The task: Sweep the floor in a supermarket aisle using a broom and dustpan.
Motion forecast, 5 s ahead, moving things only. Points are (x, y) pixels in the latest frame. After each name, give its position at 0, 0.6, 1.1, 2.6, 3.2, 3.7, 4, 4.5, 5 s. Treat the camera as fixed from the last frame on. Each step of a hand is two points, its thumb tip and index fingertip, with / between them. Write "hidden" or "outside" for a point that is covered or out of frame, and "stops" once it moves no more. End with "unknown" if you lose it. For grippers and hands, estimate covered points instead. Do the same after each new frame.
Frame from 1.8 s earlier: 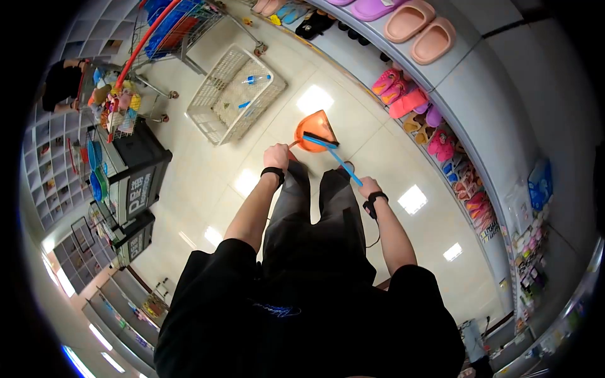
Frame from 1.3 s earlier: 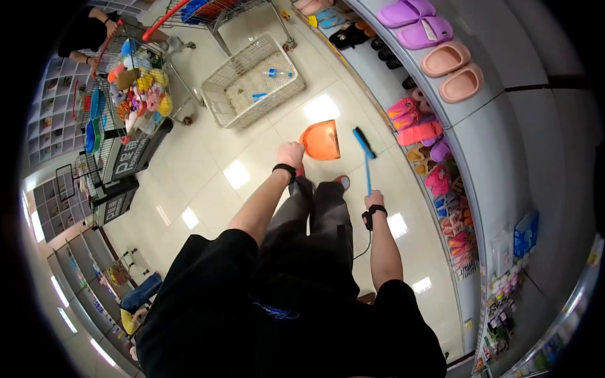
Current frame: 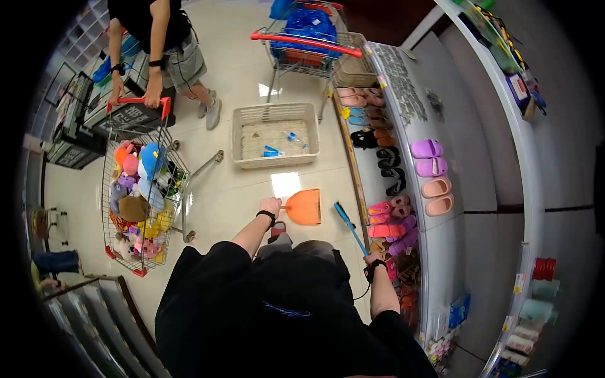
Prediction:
orange long-handled dustpan: (302, 207) (291, 200) (272, 218) (289, 343) (301, 363) (326, 368) (338, 367) (344, 369) (344, 372)
blue broom: (352, 230) (314, 184) (302, 194) (252, 284) (250, 320) (269, 346) (281, 358) (297, 376) (306, 376)
left hand: (276, 205)/(276, 206) (265, 229)/(263, 224) (276, 261)/(273, 257) (317, 351)/(320, 349) (334, 360)/(337, 357) (352, 365)/(354, 361) (363, 362)/(365, 359) (365, 363)/(368, 360) (359, 364)/(361, 362)
right hand: (365, 259)/(366, 257) (350, 205)/(349, 201) (343, 194)/(339, 190) (261, 263)/(264, 259) (247, 302)/(248, 298) (261, 332)/(259, 328) (270, 346)/(268, 343) (285, 368)/(285, 366) (300, 368)/(298, 366)

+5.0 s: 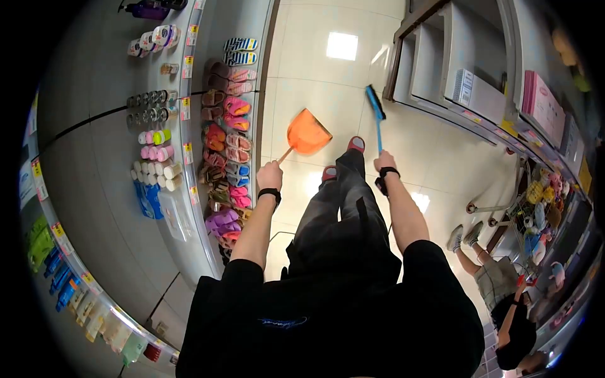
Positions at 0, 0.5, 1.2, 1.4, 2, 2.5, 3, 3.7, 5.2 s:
orange long-handled dustpan: (307, 133) (304, 129) (293, 142) (284, 152) (256, 184) (256, 129) (287, 58) outside outside
blue broom: (378, 117) (319, 144) (312, 150) (326, 149) (346, 199) (346, 178) (362, 117) (366, 70) (410, 14)
left hand: (277, 167)/(275, 168) (275, 167)/(274, 169) (271, 170)/(271, 172) (267, 173)/(268, 175) (236, 180)/(238, 180) (230, 137)/(231, 137) (239, 72)/(237, 76) (243, 5)/(246, 6) outside
right hand: (379, 158)/(381, 155) (352, 171)/(348, 163) (347, 179)/(344, 172) (358, 189)/(357, 177) (358, 233)/(361, 226) (359, 213)/(360, 211) (372, 152)/(373, 156) (372, 101)/(374, 108) (409, 31)/(407, 34)

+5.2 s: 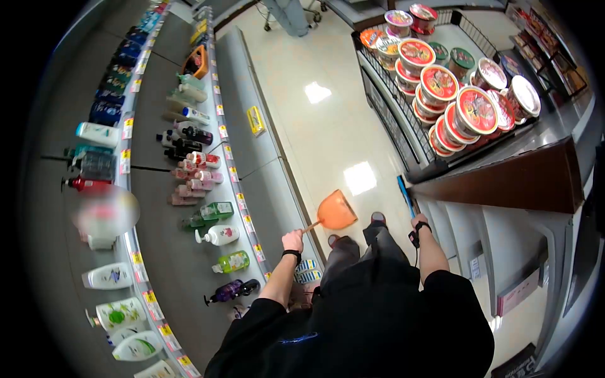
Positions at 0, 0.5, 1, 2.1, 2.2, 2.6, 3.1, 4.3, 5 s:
orange long-handled dustpan: (335, 212) (334, 202) (322, 210) (310, 160) (307, 157) (293, 149) (288, 132) (289, 128) (288, 142)
blue broom: (408, 199) (390, 193) (336, 208) (375, 163) (371, 158) (368, 138) (366, 123) (317, 138) (349, 122)
left hand: (299, 236)/(300, 235) (304, 227)/(303, 230) (303, 232)/(301, 231) (279, 187)/(279, 189) (277, 181)/(278, 184) (270, 162)/(271, 162) (270, 148)/(270, 149) (275, 145)/(276, 145) (272, 153)/(271, 153)
right hand: (416, 219)/(416, 223) (396, 222)/(397, 219) (367, 227)/(363, 222) (397, 187)/(396, 186) (393, 180)/(391, 179) (385, 160)/(387, 156) (378, 139)/(381, 137) (337, 148)/(337, 148) (369, 138)/(369, 139)

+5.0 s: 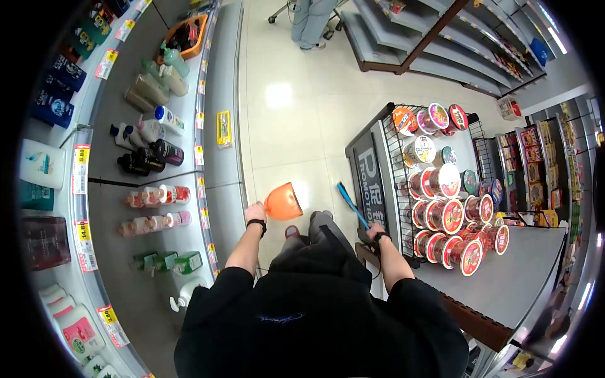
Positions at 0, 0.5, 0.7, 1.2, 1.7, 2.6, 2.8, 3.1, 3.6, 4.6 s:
orange long-handled dustpan: (282, 203) (292, 173) (298, 146) (326, 94) (324, 72) (338, 43) (356, 43) (373, 45) (380, 48) (384, 45)
blue broom: (353, 205) (355, 188) (356, 162) (348, 120) (353, 104) (361, 81) (375, 79) (386, 86) (388, 97) (384, 73)
left hand: (261, 210)/(259, 209) (258, 179)/(253, 181) (263, 153)/(259, 155) (287, 101)/(285, 103) (287, 73)/(288, 74) (310, 33)/(310, 34) (328, 28)/(327, 29) (351, 28)/(349, 29) (366, 34)/(364, 35) (370, 36)/(370, 36)
right hand: (370, 232)/(367, 229) (366, 207)/(367, 208) (366, 182)/(366, 186) (364, 141)/(361, 143) (364, 121)/(364, 125) (362, 97)/(359, 99) (372, 90)/(368, 92) (380, 95)/(377, 96) (379, 101)/(379, 105) (375, 77)/(375, 80)

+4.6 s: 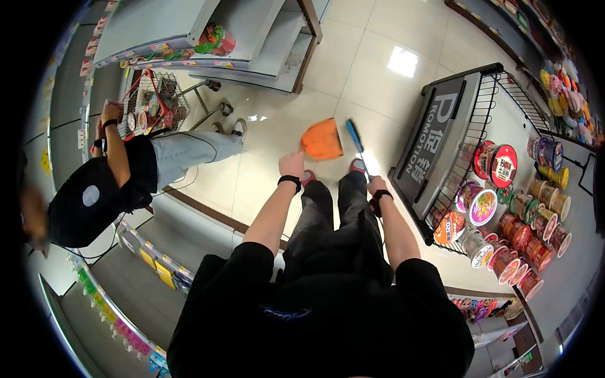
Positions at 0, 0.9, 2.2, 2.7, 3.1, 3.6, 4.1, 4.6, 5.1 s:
orange long-handled dustpan: (321, 141) (312, 146) (315, 164) (342, 101) (348, 53) (351, 17) outside outside outside
blue broom: (359, 148) (358, 145) (386, 168) (388, 139) (408, 105) (427, 89) (436, 50) (439, 31) (428, 9)
left hand: (298, 162)/(299, 162) (295, 161)/(296, 163) (285, 171)/(286, 169) (285, 133)/(290, 128) (300, 71)/(304, 70) (311, 31)/(312, 34) outside/(326, 2) outside outside
right hand: (368, 185)/(369, 180) (384, 167)/(381, 163) (413, 193)/(411, 190) (412, 165)/(411, 160) (429, 137)/(427, 135) (442, 120)/(440, 117) (450, 73)/(449, 76) (459, 53)/(457, 56) (440, 26)/(441, 29)

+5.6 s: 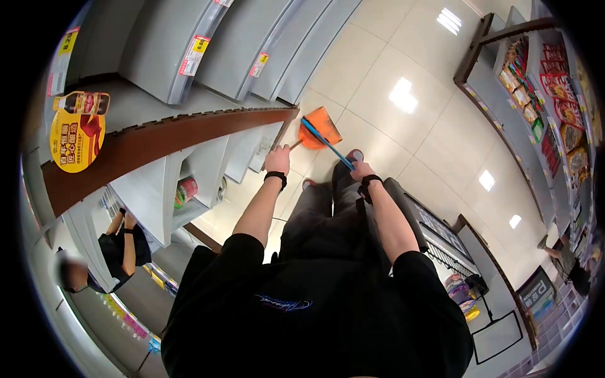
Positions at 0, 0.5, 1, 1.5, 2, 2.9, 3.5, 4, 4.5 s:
orange long-handled dustpan: (319, 129) (312, 131) (305, 144) (294, 149) (291, 170) (314, 149) (368, 79) (392, 35) (416, 16)
blue broom: (326, 143) (356, 110) (344, 98) (320, 145) (335, 158) (387, 166) (405, 163) (425, 134) (460, 93)
left hand: (284, 152)/(284, 150) (283, 152)/(283, 152) (271, 178)/(267, 181) (273, 175)/(270, 176) (270, 202)/(266, 197) (272, 165)/(270, 164) (318, 85)/(320, 85) (350, 33)/(349, 36) (372, 6)/(371, 8)
right hand: (353, 171)/(352, 167) (371, 151)/(372, 149) (366, 130)/(367, 129) (359, 147)/(354, 145) (366, 197)/(366, 189) (395, 203)/(398, 203) (410, 193)/(411, 198) (427, 176)/(426, 180) (459, 123)/(457, 128)

